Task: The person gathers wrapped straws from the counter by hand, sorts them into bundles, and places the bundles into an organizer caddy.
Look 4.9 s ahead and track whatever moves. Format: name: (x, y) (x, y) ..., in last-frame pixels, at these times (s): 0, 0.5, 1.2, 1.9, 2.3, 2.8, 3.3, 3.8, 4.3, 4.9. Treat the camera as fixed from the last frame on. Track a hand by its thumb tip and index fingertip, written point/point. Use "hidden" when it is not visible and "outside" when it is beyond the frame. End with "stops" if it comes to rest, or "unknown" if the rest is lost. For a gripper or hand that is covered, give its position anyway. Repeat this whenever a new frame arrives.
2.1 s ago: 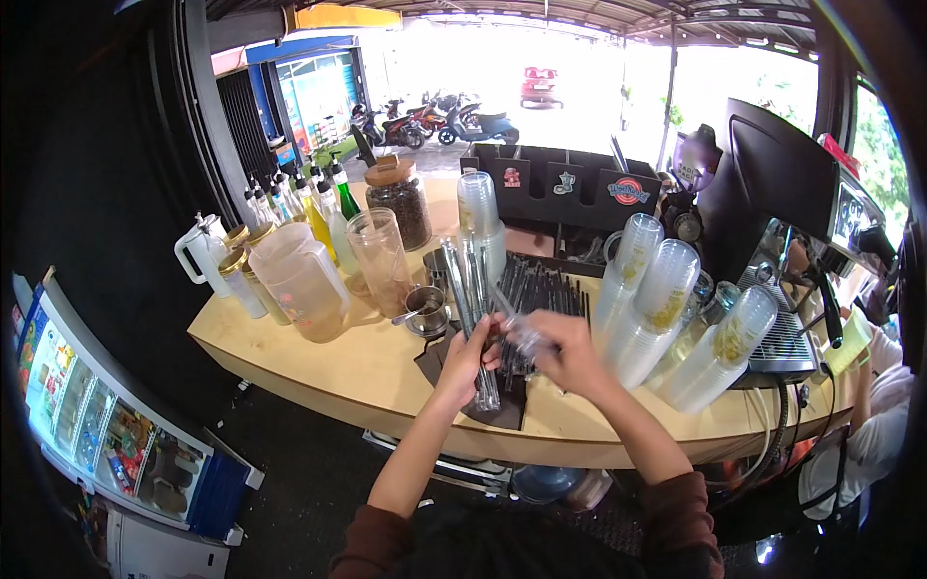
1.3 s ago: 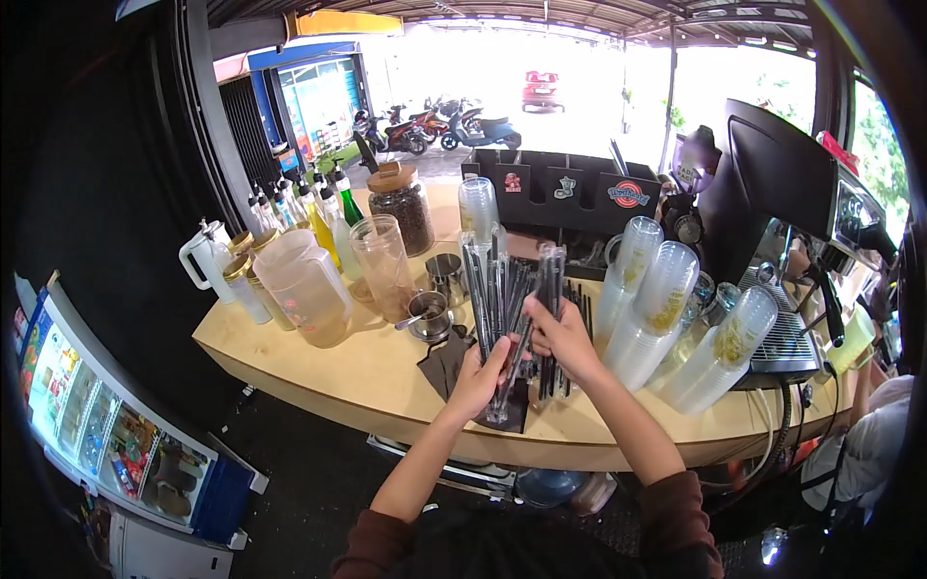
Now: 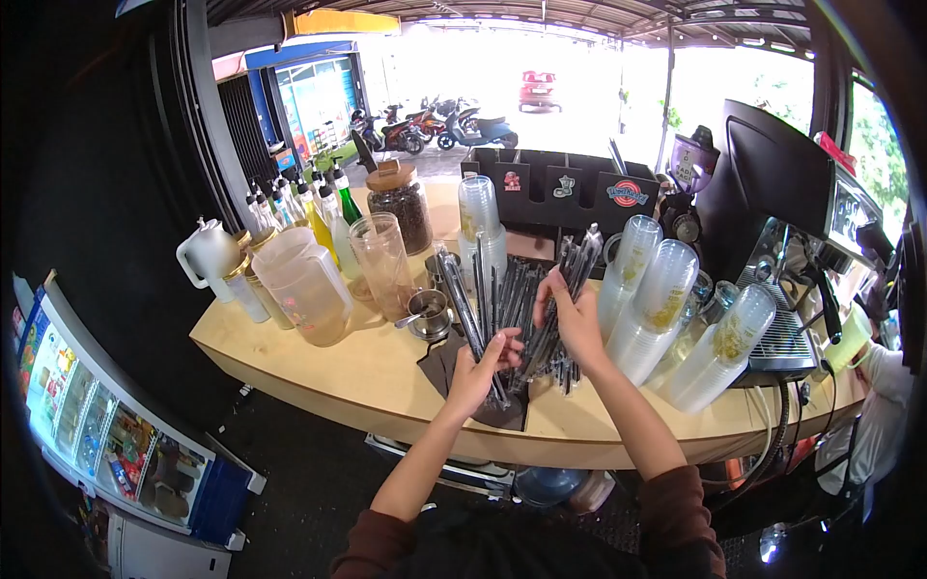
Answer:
bundle of wrapped black straws: (550, 316) (546, 316) (555, 315) (535, 375) (556, 316) (555, 316) (563, 316) (568, 313) (565, 317) (581, 300)
left hand: (501, 333)/(517, 331) (509, 343)/(531, 353) (504, 338)/(531, 343) (498, 318)/(515, 319) (505, 322)/(520, 323) (515, 322)/(531, 330) (524, 334)/(544, 360) (505, 329)/(525, 351) (511, 335)/(534, 356) (497, 321)/(504, 322)
right hand: (546, 277)/(545, 288) (515, 300)/(525, 305) (524, 299)/(538, 310) (526, 385)/(496, 367) (525, 330)/(525, 313) (530, 309)/(528, 313) (536, 294)/(537, 300) (545, 289)/(545, 298) (533, 302)/(539, 299) (549, 290)/(548, 286)

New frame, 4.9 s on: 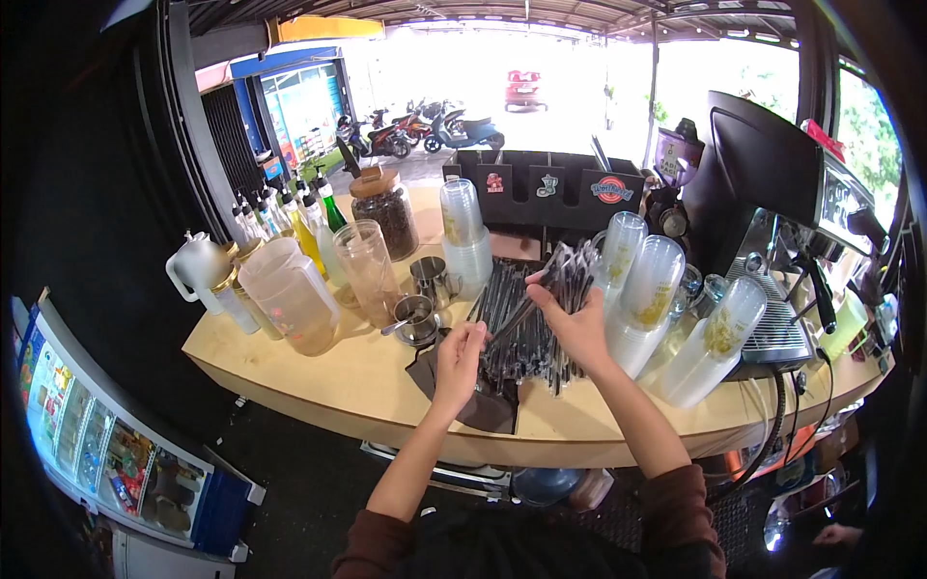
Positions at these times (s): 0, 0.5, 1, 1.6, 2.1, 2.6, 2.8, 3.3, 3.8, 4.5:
bundle of wrapped black straws: (565, 301) (507, 345) (455, 321) (354, 300) (333, 315) (418, 256) (518, 194) (628, 115) (605, 154) (599, 150)
left hand: (481, 325)/(488, 326) (473, 293)/(483, 286) (468, 362)/(431, 301) (377, 327)/(373, 318) (350, 318)/(345, 310) (435, 261)/(432, 234) (525, 205)/(519, 169) (611, 164)/(578, 130) (616, 165)/(577, 133) (589, 162)/(573, 125)
right hand: (530, 293)/(530, 289) (504, 365)/(493, 344) (413, 305)/(426, 309) (304, 281)/(310, 236) (292, 302)/(289, 271) (375, 201)/(379, 191) (506, 122)/(506, 119) (621, 68)/(621, 68) (600, 124)/(608, 120) (594, 152)/(606, 124)

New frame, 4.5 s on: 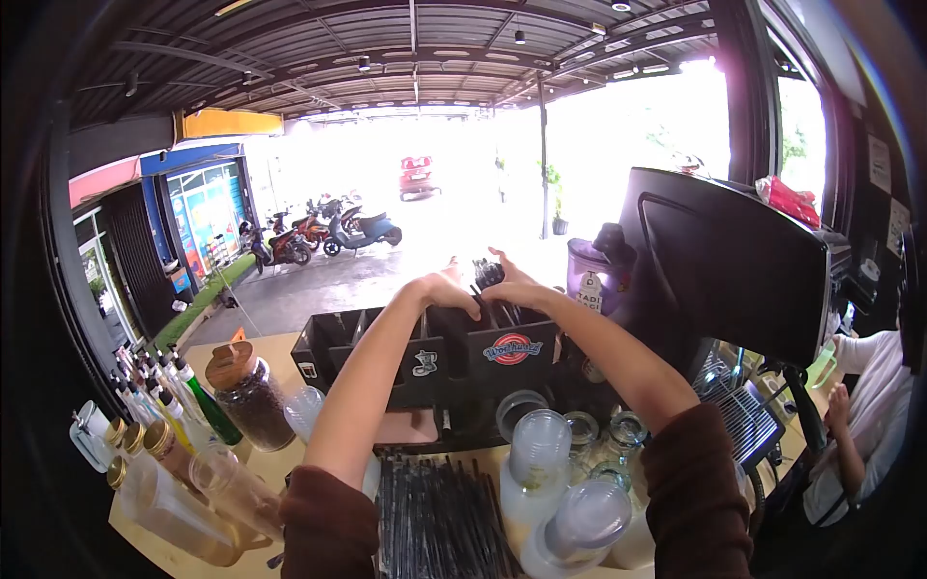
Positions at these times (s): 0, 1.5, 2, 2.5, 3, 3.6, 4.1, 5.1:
bundle of wrapped black straws: hidden hidden hidden hidden hidden (492, 537) (464, 497) outside
pile of wrapped black straws: (442, 521) (442, 521) (431, 534) (440, 531) (439, 533) (427, 547) (410, 578) (410, 578)
left hand: (476, 318)/(451, 258) (393, 472)/(377, 410) (412, 552)/(373, 512) (431, 545)/(406, 505) unknown
right hand: (482, 299)/(495, 247) (405, 421)/(394, 362) (454, 534)/(483, 515) (456, 534)/(482, 496) (468, 529)/(485, 500) (475, 535)/(492, 514) (447, 521)/(459, 516) outside

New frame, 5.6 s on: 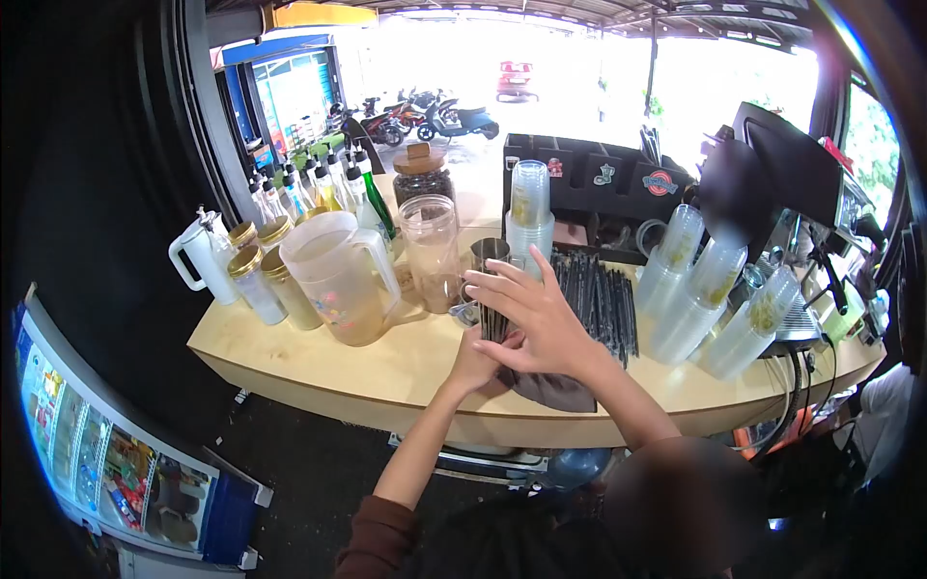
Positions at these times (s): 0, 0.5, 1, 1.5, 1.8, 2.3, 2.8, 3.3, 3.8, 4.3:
bundle of wrapped black straws: (492, 321) (492, 324) (513, 338) (544, 338) (551, 329) (550, 319) (537, 323) (537, 326) (535, 329) (551, 322)
left hand: (519, 332)/(512, 331) (516, 335)/(514, 337) (531, 368)/(539, 368) (551, 370)/(556, 377) (556, 361)/(564, 366) (558, 354)/(565, 351) (548, 355)/(556, 352) (547, 359)/(554, 357) (542, 360)/(550, 363) (536, 353)/(547, 356)
right hand: (490, 343)/(476, 280) (496, 395)/(491, 377) (520, 409)/(514, 389) (561, 341)/(560, 327) (567, 339)/(564, 331) (565, 330)/(574, 339) (554, 328)/(564, 338) (549, 331)/(549, 325) (545, 327)/(545, 325) (572, 305)/(567, 304)

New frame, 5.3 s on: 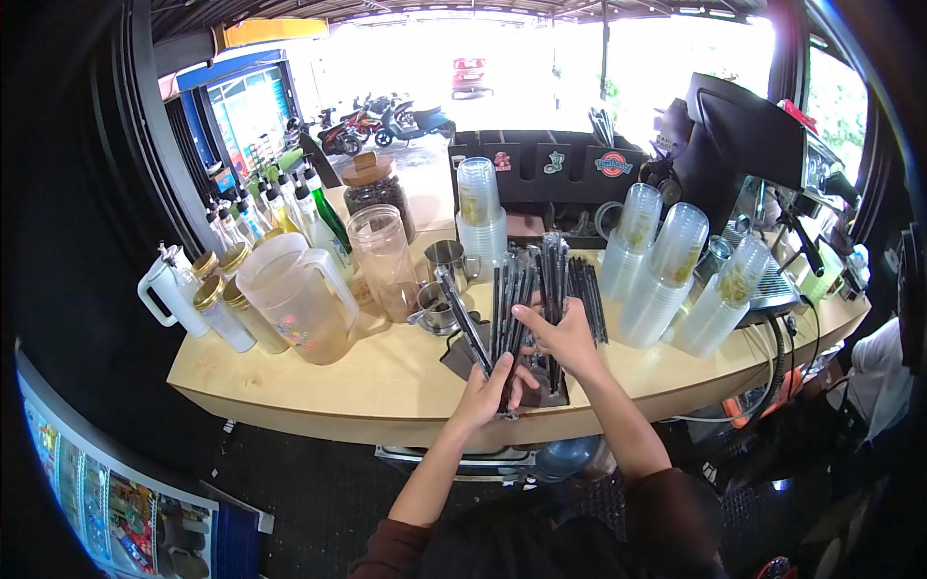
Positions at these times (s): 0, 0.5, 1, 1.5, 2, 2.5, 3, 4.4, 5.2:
bundle of wrapped black straws: (530, 316) (578, 300) (510, 388) (522, 318) (535, 311) (535, 312) (524, 304) (499, 286) (631, 102)
left hand: (508, 352)/(532, 359) (471, 327)/(492, 332) (472, 311)/(488, 305) (497, 343)/(514, 348) (488, 342)/(507, 339) (495, 347)/(514, 340) (527, 359)/(513, 339) (534, 296)/(524, 309) (624, 139)/(575, 104)
right hand: (516, 310)/(524, 311) (548, 303)/(546, 293) (516, 400)/(477, 373) (506, 309)/(506, 309) (514, 296)/(517, 297) (504, 300)/(513, 300) (491, 305)/(504, 308) (507, 251)/(503, 213) (625, 54)/(627, 65)

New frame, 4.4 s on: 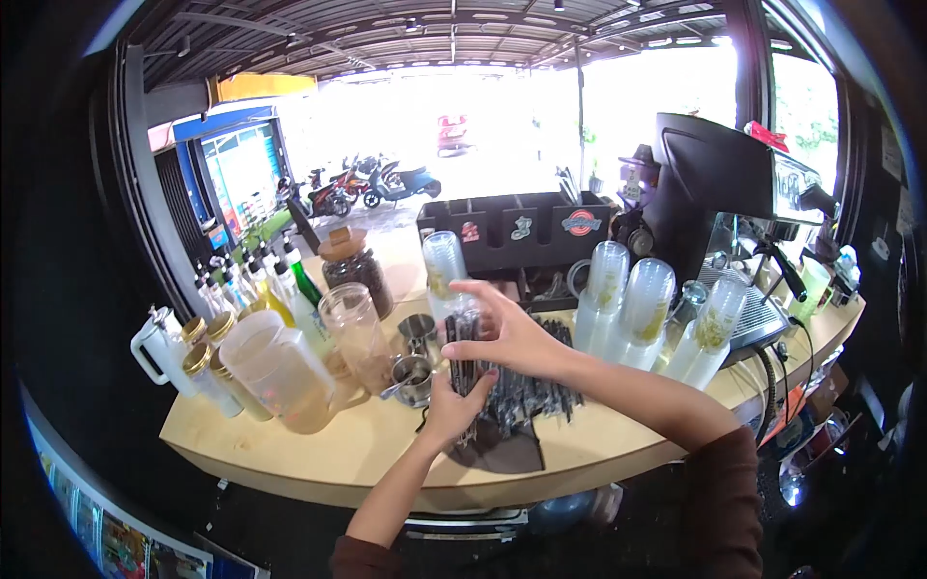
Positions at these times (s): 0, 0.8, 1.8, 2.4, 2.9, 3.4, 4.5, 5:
bundle of wrapped black straws: (463, 362) (595, 155) (564, 189) (565, 187) (565, 174) (567, 187) stops
bundle of wrapped black straws: hidden hidden hidden hidden hidden hidden (568, 363) (552, 322)
left hand: (494, 373)/(485, 385) (588, 196)/(539, 165) (579, 195)/(546, 168) (572, 196)/(541, 152) (551, 221)/(540, 184) (518, 371)/(489, 341) (527, 386)/(501, 357) (514, 366)/(498, 335)
right hand: (452, 339)/(451, 299) (583, 106)/(587, 117) (564, 161)/(580, 159) (559, 174)/(580, 161) (555, 181)/(557, 149) (546, 363)/(563, 356) (560, 370)/(570, 351) (540, 341)/(547, 330)

